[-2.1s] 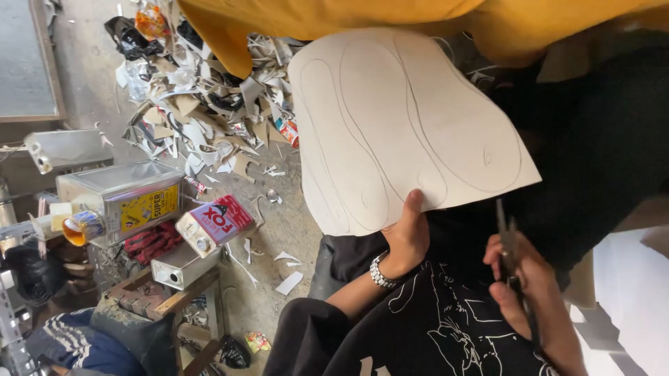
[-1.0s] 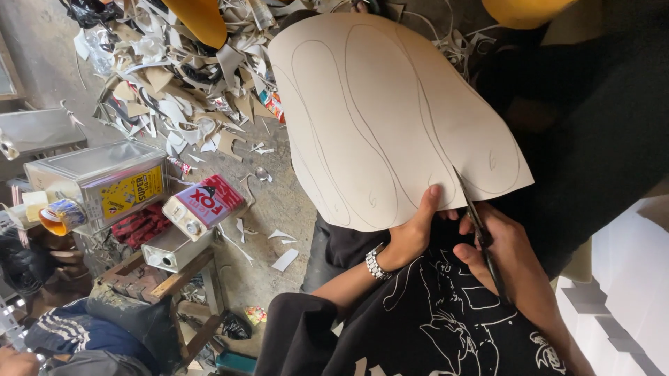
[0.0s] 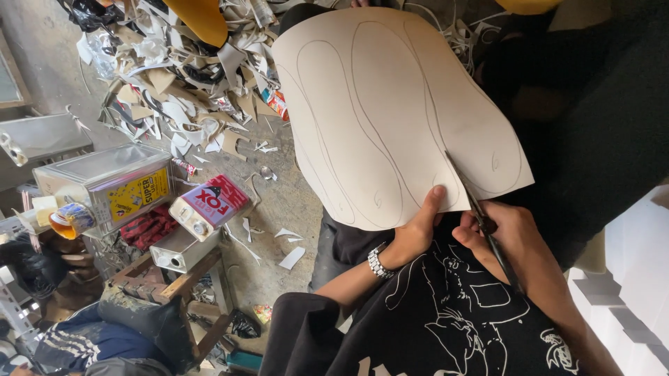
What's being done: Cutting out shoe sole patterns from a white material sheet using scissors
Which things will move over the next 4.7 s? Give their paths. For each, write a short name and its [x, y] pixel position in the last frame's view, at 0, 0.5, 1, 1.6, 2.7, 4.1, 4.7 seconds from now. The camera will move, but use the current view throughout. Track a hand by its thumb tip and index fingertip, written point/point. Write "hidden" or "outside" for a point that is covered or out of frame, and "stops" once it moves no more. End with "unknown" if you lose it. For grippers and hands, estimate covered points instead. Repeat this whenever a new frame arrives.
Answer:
black-handled scissors: [477, 211] [478, 204] [479, 199] [475, 196] [476, 167] [484, 134] [502, 122]
large white sheet with sole outlines: [389, 117] [393, 121] [393, 127] [402, 130] [418, 105] [412, 104] [426, 107]
left hand: [438, 190]/[442, 215] [440, 215]/[445, 192] [443, 218]/[450, 196] [455, 216]/[461, 208] [439, 96]/[409, 40] [385, 25]/[380, 22] [447, 9]/outside
right hand: [449, 230]/[464, 240] [451, 212]/[472, 242] [451, 202]/[467, 235] [460, 195]/[456, 211] [439, 182]/[466, 172] [443, 155]/[478, 149] [457, 143]/[494, 131]

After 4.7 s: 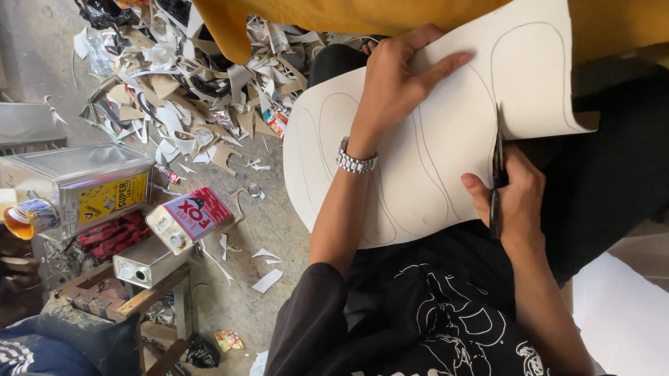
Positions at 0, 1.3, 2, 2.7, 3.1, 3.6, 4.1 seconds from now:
black-handled scissors: [499, 162] [505, 146] [506, 136] [505, 120] [511, 117] [508, 119] [524, 125]
large white sheet with sole outlines: [429, 141] [407, 151] [401, 156] [409, 163] [372, 162] stops
white single sole piece: hidden hidden hidden hidden [552, 54] [554, 56] [584, 55]
left hand: [466, 60]/[452, 43] [465, 71]/[461, 53] [465, 76]/[465, 61] [477, 87]/[469, 83] [561, 19]/[547, 20] [557, 22]/[548, 20] [587, 7]/[575, 12]
right hand: [460, 176]/[489, 169] [461, 172]/[502, 161] [460, 161]/[499, 155] [460, 147]/[495, 134] [460, 142]/[504, 128] [461, 135]/[511, 145] [480, 156]/[524, 162]

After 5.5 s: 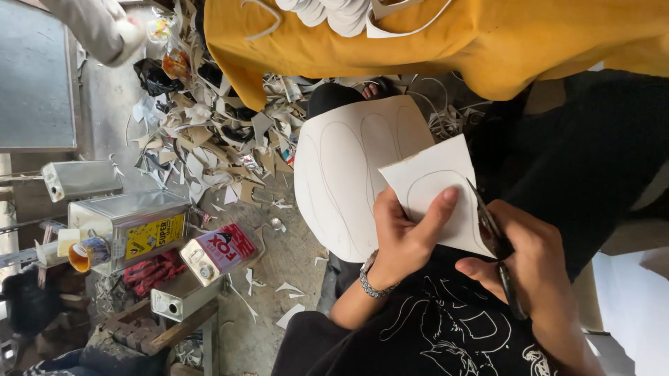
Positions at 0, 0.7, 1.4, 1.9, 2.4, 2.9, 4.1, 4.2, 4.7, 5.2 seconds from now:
black-handled scissors: [490, 222] [492, 223] [493, 223] [497, 224] [500, 224] [502, 224] [497, 215] [501, 213] [502, 216] [504, 218]
white single sole piece: [439, 193] [440, 199] [444, 206] [450, 210] [451, 215] [444, 217] [435, 201] [434, 202] [428, 207] [424, 207]
left hand: [451, 198]/[443, 188] [459, 209]/[451, 215] [461, 217]/[453, 222] [457, 224]/[456, 222] [456, 229]/[454, 224] [451, 232]/[444, 225] [472, 196]/[483, 219] [475, 198]/[484, 223] [479, 227]/[478, 224] [468, 210]/[480, 211]
right hand: [449, 264]/[478, 236] [446, 263]/[483, 235] [449, 260]/[493, 243] [454, 264]/[491, 235] [461, 266]/[496, 226] [465, 260]/[519, 233] [454, 244]/[492, 228] [456, 247]/[490, 215] [454, 258]/[488, 220] [458, 259]/[486, 220]

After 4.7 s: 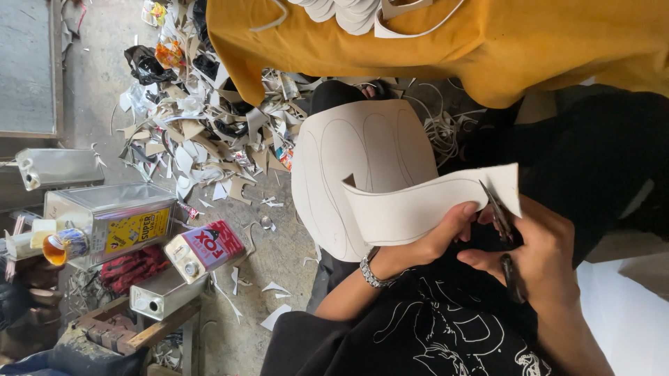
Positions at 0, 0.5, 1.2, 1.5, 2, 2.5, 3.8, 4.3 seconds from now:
black-handled scissors: [500, 217] [502, 219] [507, 219] [507, 220] [510, 222] [515, 222] [512, 227] [510, 228]
white single sole piece: [426, 207] [424, 205] [410, 199] [416, 192] [416, 191] [420, 179] [415, 173] [405, 170]
left hand: [477, 227]/[475, 225] [469, 209]/[480, 211] [463, 223]/[467, 199] [435, 208]/[465, 198] [441, 216]/[467, 204] [451, 218]/[451, 193] [439, 196]/[438, 188] [444, 200]/[443, 197]
right hand: [452, 257]/[486, 221] [456, 259]/[483, 221] [466, 263]/[497, 201] [470, 271]/[508, 218] [471, 274]/[507, 226] [478, 270]/[524, 238] [473, 265]/[522, 241] [470, 258]/[517, 238]

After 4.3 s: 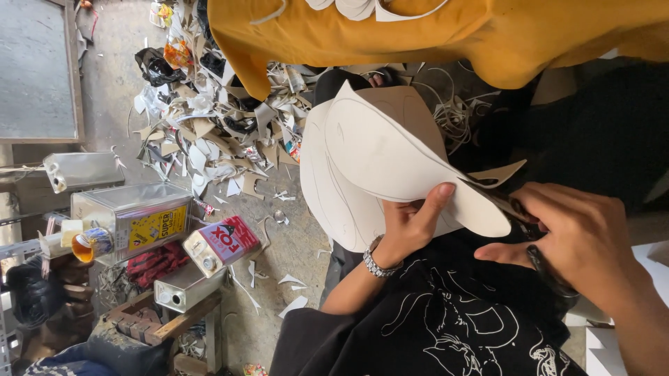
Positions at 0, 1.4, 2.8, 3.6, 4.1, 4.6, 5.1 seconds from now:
white single sole piece: [408, 162] [408, 169] [418, 166] [426, 166] [436, 167] [431, 178] [438, 180]
left hand: [448, 191]/[447, 188] [440, 185]/[440, 195] [464, 198]/[460, 182] [469, 209]/[468, 187] [463, 215]/[463, 179] [457, 192]/[448, 208] [459, 197]/[454, 197]
right hand: [478, 249]/[527, 227] [472, 256]/[522, 227] [460, 248]/[508, 217] [466, 253]/[517, 221] [475, 258]/[524, 224] [468, 250]/[522, 212] [469, 252]/[525, 214]

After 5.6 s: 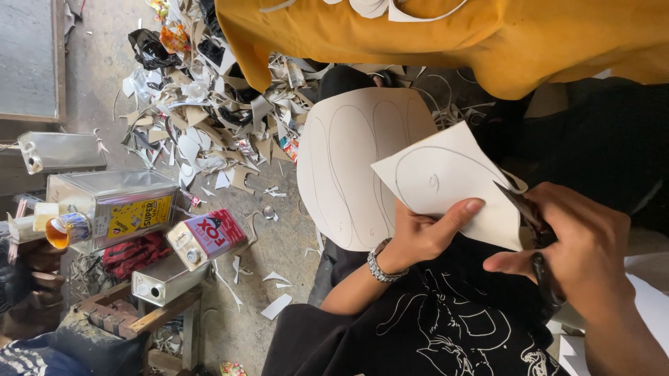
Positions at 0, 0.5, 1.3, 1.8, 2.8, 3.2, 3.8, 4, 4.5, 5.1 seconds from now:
black-handled scissors: [527, 212] [525, 212] [522, 209] [514, 211] [513, 208] [511, 208] [515, 206] [513, 207] [512, 210] [517, 215]
white single sole piece: [454, 186] [456, 191] [457, 194] [458, 202] [462, 206] [463, 208] [463, 210] [463, 217] [457, 221] [452, 227]
left hand: [474, 209]/[469, 193] [474, 215]/[469, 191] [470, 224]/[467, 187] [461, 201]/[457, 204] [466, 207]/[463, 202] [468, 209]/[468, 195] [466, 208]/[465, 201] [469, 209]/[467, 207] [466, 214]/[460, 215] [471, 224]/[456, 222]
right hand: [478, 256]/[528, 221] [477, 260]/[529, 226] [477, 253]/[531, 228] [471, 267]/[523, 205] [476, 268]/[518, 198] [474, 271]/[517, 201] [487, 260]/[532, 216] [482, 267]/[525, 213] [481, 266]/[526, 211] [483, 262]/[533, 214]

